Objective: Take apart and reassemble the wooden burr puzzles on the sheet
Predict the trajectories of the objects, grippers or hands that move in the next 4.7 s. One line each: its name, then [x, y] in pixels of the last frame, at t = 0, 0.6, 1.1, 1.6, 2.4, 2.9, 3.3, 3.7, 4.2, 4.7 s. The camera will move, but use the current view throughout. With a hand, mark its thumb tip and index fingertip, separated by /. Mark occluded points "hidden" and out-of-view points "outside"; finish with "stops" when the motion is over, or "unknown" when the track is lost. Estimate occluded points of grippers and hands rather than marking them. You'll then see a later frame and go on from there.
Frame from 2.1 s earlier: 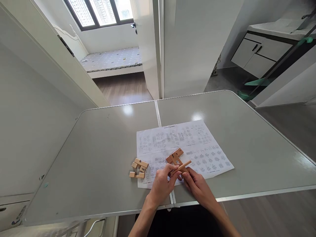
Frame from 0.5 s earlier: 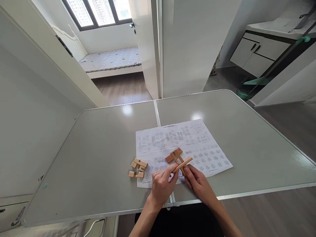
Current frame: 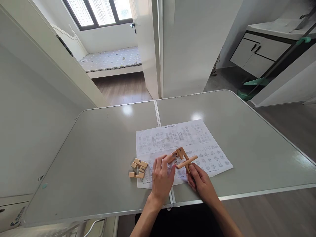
dark wooden cross puzzle: [186, 162] [187, 162] [192, 163] [188, 163] [186, 172] [184, 176] [181, 175] [192, 164] [209, 135] [206, 133]
dark slotted wooden slat: [172, 157] [171, 155] [178, 169] [188, 172] [190, 176] [187, 176] [184, 175] [193, 162] [211, 135] [208, 132]
left hand: [173, 164]/[173, 156] [168, 157]/[170, 159] [168, 170]/[173, 170] [176, 173]/[180, 174] [178, 176]/[181, 179] [176, 174]/[179, 178] [173, 172]/[177, 175] [171, 172]/[173, 168] [164, 178]/[167, 177] [162, 176]/[165, 176]
right hand: [189, 166]/[189, 177] [189, 166]/[190, 177] [196, 165]/[198, 181] [195, 170]/[199, 189] [193, 177]/[190, 193] [189, 181]/[186, 197] [188, 183]/[185, 198] [198, 169]/[199, 187] [209, 136]/[208, 145] [204, 134]/[204, 142]

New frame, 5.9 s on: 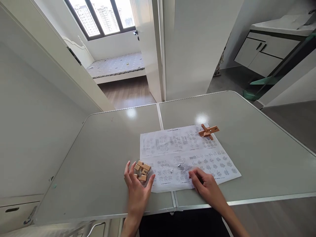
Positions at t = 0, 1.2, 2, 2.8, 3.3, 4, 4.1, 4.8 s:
light notched wooden block marked 1: [140, 178] [150, 180] [173, 178] [169, 175] [167, 162] [165, 161] [165, 160] [169, 163]
light notched wooden block marked 3: [142, 170] [154, 176] [177, 175] [176, 173] [176, 173] [177, 172] [177, 172] [184, 172]
light notched wooden block marked 2: [144, 166] [159, 173] [185, 173] stops
left hand: [153, 174]/[137, 162] [161, 178]/[153, 164] [183, 183]/[181, 163] [174, 185]/[170, 166] [163, 166]/[167, 154] stops
right hand: [189, 174]/[194, 183] [190, 170]/[193, 180] [190, 169]/[192, 179] [186, 174]/[188, 179] [183, 179]/[184, 177] [184, 178]/[182, 174] [183, 179]/[180, 174] [185, 180]/[184, 177]

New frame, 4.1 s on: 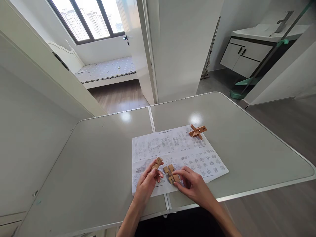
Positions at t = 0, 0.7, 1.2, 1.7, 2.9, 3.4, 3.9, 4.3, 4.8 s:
light notched wooden block marked 1: [157, 164] [161, 166] [166, 169] [168, 173] [165, 176] [164, 177] [163, 177] [165, 177] [166, 180]
light notched wooden block marked 3: [169, 174] [175, 174] [181, 170] [184, 173] [169, 179] [167, 180] [168, 178] [169, 179] [168, 189]
left hand: [155, 169]/[159, 159] [156, 169]/[159, 159] [161, 172]/[164, 171] [163, 173]/[164, 176] [166, 175]/[166, 178] [164, 175]/[164, 179] [168, 180]/[167, 174] [168, 180]/[167, 168] [165, 180]/[170, 176]
right hand: [176, 182]/[172, 176] [177, 182]/[176, 179] [180, 179]/[183, 161] [181, 180]/[186, 165] [169, 184]/[168, 168] [167, 184]/[166, 169] [168, 186]/[166, 171] [171, 176]/[172, 180] [170, 177]/[167, 180]

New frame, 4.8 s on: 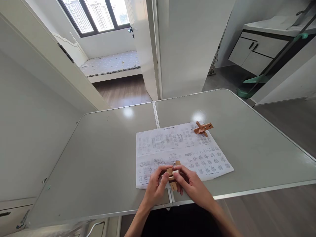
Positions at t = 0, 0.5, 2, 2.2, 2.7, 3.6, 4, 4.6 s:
light notched wooden block marked 1: [170, 174] [170, 176] [166, 170] [168, 174] [167, 174] [167, 175] [166, 171] [164, 167]
light notched wooden block marked 3: [172, 182] [171, 185] [169, 177] [169, 181] [168, 181] [168, 182] [169, 178] [166, 173]
light notched wooden block marked 2: [178, 165] [178, 165] hidden hidden hidden hidden hidden [178, 173]
left hand: [169, 173]/[174, 170] [168, 173]/[173, 174] [171, 181]/[171, 165] [163, 169]/[171, 168] [163, 168]/[170, 169] [163, 169]/[169, 170] [176, 185]/[171, 167] [173, 181]/[166, 163]
right hand: [174, 171]/[171, 174] [173, 173]/[172, 180] [173, 165]/[174, 173] [172, 168]/[174, 175] [169, 168]/[169, 176] [168, 167]/[170, 177] [170, 164]/[171, 171] [182, 174]/[182, 166]

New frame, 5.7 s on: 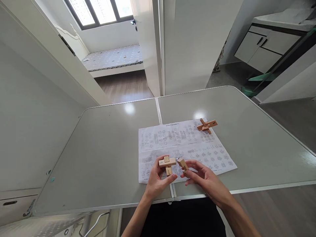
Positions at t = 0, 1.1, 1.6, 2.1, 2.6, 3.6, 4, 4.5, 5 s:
light notched wooden block marked 1: [167, 162] [171, 164] [171, 164] [172, 166] [172, 169] [173, 173] [172, 173] [170, 171] [170, 171]
light notched wooden block marked 3: [168, 169] [172, 172] [172, 172] [174, 174] [176, 176] [178, 180] [177, 181] stops
light notched wooden block marked 2: [183, 165] [187, 168] [186, 170] [186, 172] [184, 173] [182, 176] [180, 177] [176, 173] [176, 172]
left hand: [177, 175]/[169, 158] [182, 178]/[172, 160] [182, 179]/[172, 160] [184, 182]/[174, 160] [185, 184]/[177, 163] [187, 189]/[179, 167] [185, 188]/[180, 167] [186, 194]/[178, 167] [186, 194]/[180, 168]
right hand: [187, 168]/[183, 164] [187, 173]/[185, 168] [186, 170]/[185, 170] [187, 175]/[183, 170] [187, 176]/[182, 173] [186, 179]/[178, 177] [184, 181]/[178, 173] [182, 174]/[178, 174] [182, 173]/[181, 180]

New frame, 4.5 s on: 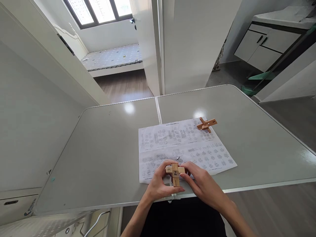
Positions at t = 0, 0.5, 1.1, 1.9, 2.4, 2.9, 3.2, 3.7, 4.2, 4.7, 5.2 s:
light notched wooden block marked 1: [170, 170] [170, 170] [170, 171] [169, 171] [169, 171] [173, 177] [174, 174] [207, 138] [210, 137] stops
light notched wooden block marked 3: [176, 180] [176, 181] [176, 182] [174, 182] [174, 181] [179, 182] [179, 179] [208, 140] [211, 139] stops
light notched wooden block marked 2: [176, 172] [176, 171] [176, 171] [173, 172] [174, 171] [179, 178] [180, 176] [209, 138] [212, 137] stops
left hand: [186, 193]/[178, 166] [186, 192]/[180, 167] [186, 194]/[180, 167] [185, 195]/[179, 167] [185, 194]/[180, 167] [188, 196]/[181, 169] [188, 192]/[180, 163] [181, 178]/[179, 163] [179, 177]/[180, 165] [179, 174]/[180, 167] [179, 172]/[179, 176]
right hand: [182, 173]/[178, 173] [182, 172]/[182, 179] [182, 172]/[183, 182] [178, 173]/[179, 181] [178, 172]/[180, 183] [182, 172]/[187, 190] [184, 170]/[188, 188] [207, 141]/[207, 146] [210, 138]/[212, 140] [200, 151]/[202, 157] [188, 163]/[189, 169]

